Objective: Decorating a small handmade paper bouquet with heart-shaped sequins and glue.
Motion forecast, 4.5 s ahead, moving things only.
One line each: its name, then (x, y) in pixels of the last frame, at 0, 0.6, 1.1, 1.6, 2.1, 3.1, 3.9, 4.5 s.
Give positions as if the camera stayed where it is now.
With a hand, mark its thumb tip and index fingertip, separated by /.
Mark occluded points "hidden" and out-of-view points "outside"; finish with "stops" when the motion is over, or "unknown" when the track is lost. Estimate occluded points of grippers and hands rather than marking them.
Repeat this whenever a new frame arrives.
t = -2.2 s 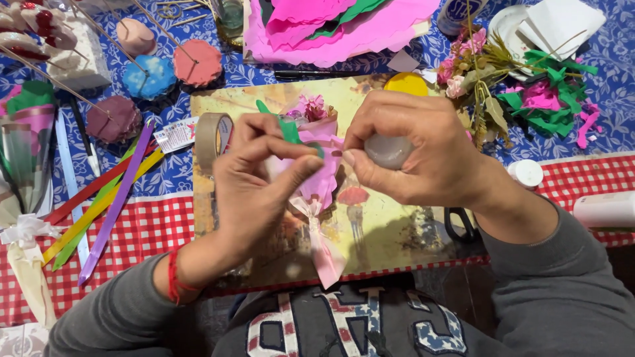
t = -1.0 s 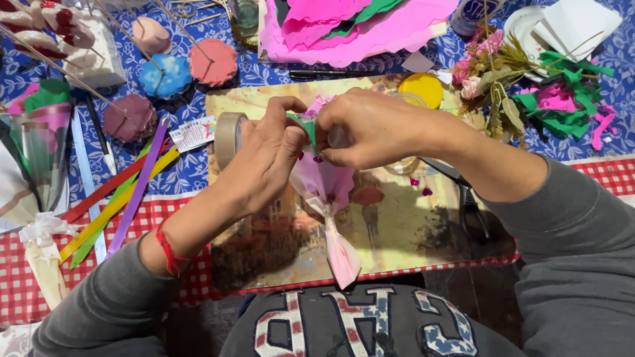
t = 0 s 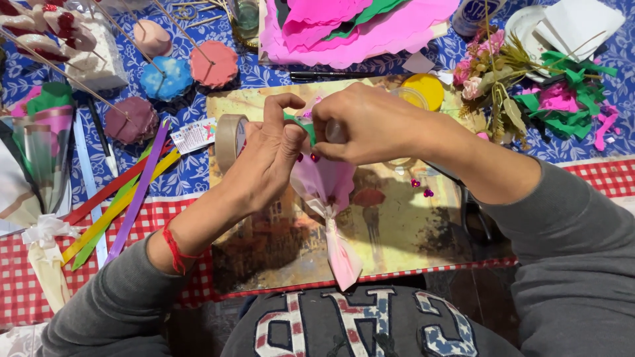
clear glue bottle with blue label: (335, 131) (368, 198) (359, 202) (368, 192) (498, 140) (469, 111) (469, 105) (447, 99)
left hand: (298, 126)/(302, 102) (283, 116)/(291, 91) (283, 116)/(291, 95) (283, 120)/(289, 94) (276, 219)/(293, 218) (427, 291)/(399, 280) (411, 195)/(410, 188) (412, 199)/(421, 192)
right hand: (323, 151)/(331, 139) (358, 208)/(330, 166) (351, 209)/(334, 175) (360, 194)/(357, 175) (511, 61)/(497, 67) (470, 32)/(460, 55) (474, 27)/(463, 51) (467, 30)/(438, 44)

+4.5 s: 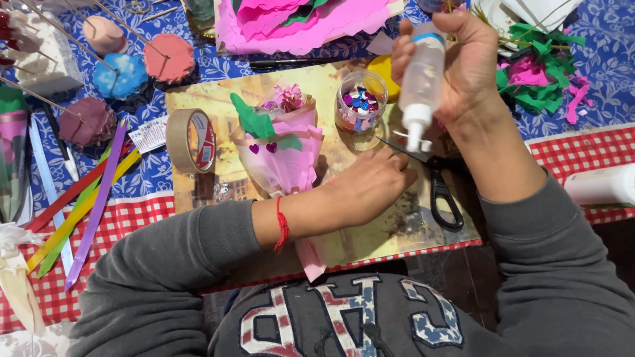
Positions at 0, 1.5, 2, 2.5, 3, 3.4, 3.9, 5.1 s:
clear glue bottle with blue label: (423, 84) (432, 58) (463, 88) (462, 117) (493, 184) (489, 208) (485, 219) (449, 97)
magenta heart sequin: hidden hidden (365, 208) (359, 222) (361, 214) (358, 212) (355, 209) (326, 174)
left hand: (394, 189)/(403, 181) (405, 200)/(412, 192) (336, 232)/(338, 228) (331, 251)/(332, 242) (336, 248)/(334, 238) (339, 249)/(333, 236) (338, 251)/(329, 234) (319, 182)/(278, 185)
right hand: (438, 12)/(410, 28) outside/(409, 26) (555, 37)/(457, 51) (558, 76)/(446, 80) (561, 230)/(491, 126) (563, 278)/(507, 150) (553, 298)/(503, 160) (415, 107)/(431, 65)

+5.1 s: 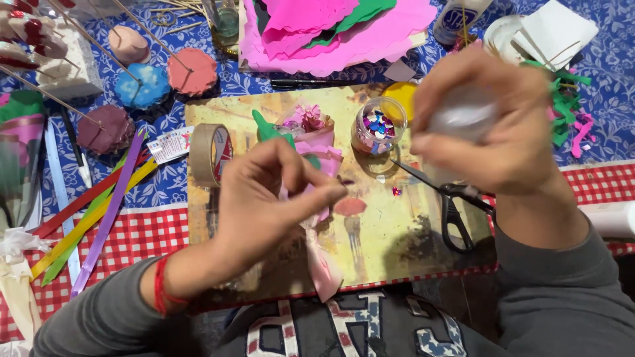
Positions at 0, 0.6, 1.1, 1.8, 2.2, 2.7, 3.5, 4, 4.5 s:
clear glue bottle with blue label: (461, 117) (387, 159) (396, 146) (353, 157) (356, 163) (368, 158) hidden hidden hidden
magenta heart sequin: (346, 182) (331, 153) (343, 145) hidden hidden hidden hidden hidden hidden
left hand: (332, 190)/(293, 191) (318, 165)/(280, 166) (331, 163)/(292, 165) (310, 132)/(314, 116) (322, 117)/(319, 101) (313, 146)/(318, 123) (312, 133)/(312, 118) (303, 123)/(302, 126) (301, 129)/(307, 133)
right hand: (429, 125)/(446, 87) (342, 168)/(347, 157) (357, 148)/(361, 143) (349, 161)/(344, 153) (352, 169)/(349, 159) (361, 163)/(356, 152) (339, 168)/(336, 155) (335, 156)/(336, 149) (335, 158)/(329, 150)

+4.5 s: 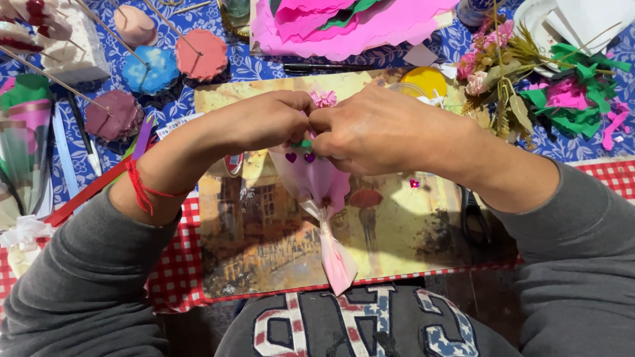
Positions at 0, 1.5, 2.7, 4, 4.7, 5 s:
clear glue bottle with blue label: hidden (366, 195) (355, 200) (477, 114) (469, 114) (469, 113)
small pink paper bouquet: (316, 178) (316, 179) (312, 180) (304, 172) stops
left hand: (306, 127)/(312, 131) (306, 133)/(319, 130) (309, 135)/(318, 133) (397, 186)/(395, 187) (393, 192)/(394, 181) (396, 192)/(395, 184)
right hand: (338, 155)/(333, 147) (359, 201)/(341, 167) (351, 206)/(319, 167) (487, 44)/(469, 66) (479, 46)/(461, 68) (479, 44)/(459, 67)

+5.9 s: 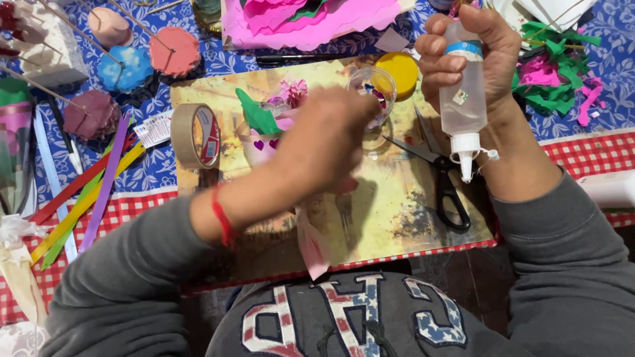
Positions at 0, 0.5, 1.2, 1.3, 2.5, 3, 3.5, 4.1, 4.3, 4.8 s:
clear glue bottle with blue label: (462, 91) (468, 89) (470, 83) (466, 83) (464, 85) (465, 81) (435, 113) (396, 146) (399, 145) outside
left hand: (355, 131)/(369, 120) (370, 80)/(370, 84) (378, 152)/(380, 148) (375, 152)/(376, 146) (366, 158)/(370, 148) (360, 74)/(373, 73) (408, 149)/(433, 86) (398, 159)/(391, 116) (399, 157)/(391, 113) (368, 325)/(396, 308)
right hand: (471, 16)/(451, 41) (476, 13)/(457, 40) (482, 4)/(459, 30) (476, 9)/(456, 34) (470, 12)/(453, 34) (474, 1)/(454, 34) (438, 37)/(413, 64) (387, 172)/(385, 128) (384, 172)/(384, 127) (426, 5)/outside

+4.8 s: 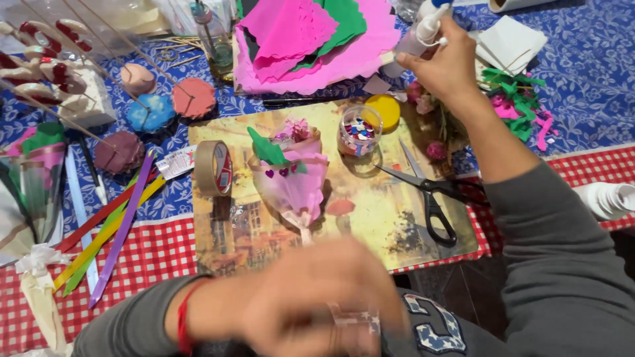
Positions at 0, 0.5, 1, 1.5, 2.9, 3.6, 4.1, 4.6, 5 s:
clear glue bottle with blue label: (417, 40) (415, 51) (405, 61) stops
clear jar of sequins: (359, 132) (359, 132) (359, 132) (348, 111) (360, 114) stops
left hand: (355, 324)/(380, 310) outside outside outside/(298, 336) (291, 346)/(291, 321) (289, 337)/(289, 314) (291, 333)/(291, 312) stops
right hand: (398, 55)/(418, 30) (407, 69)/(423, 49) (409, 119)/(427, 105) (380, 117)/(385, 90) (386, 133)/(389, 94) (360, 170)/(363, 159) (352, 160)/(346, 155) (353, 158)/(346, 155) (412, 212)/(414, 216)

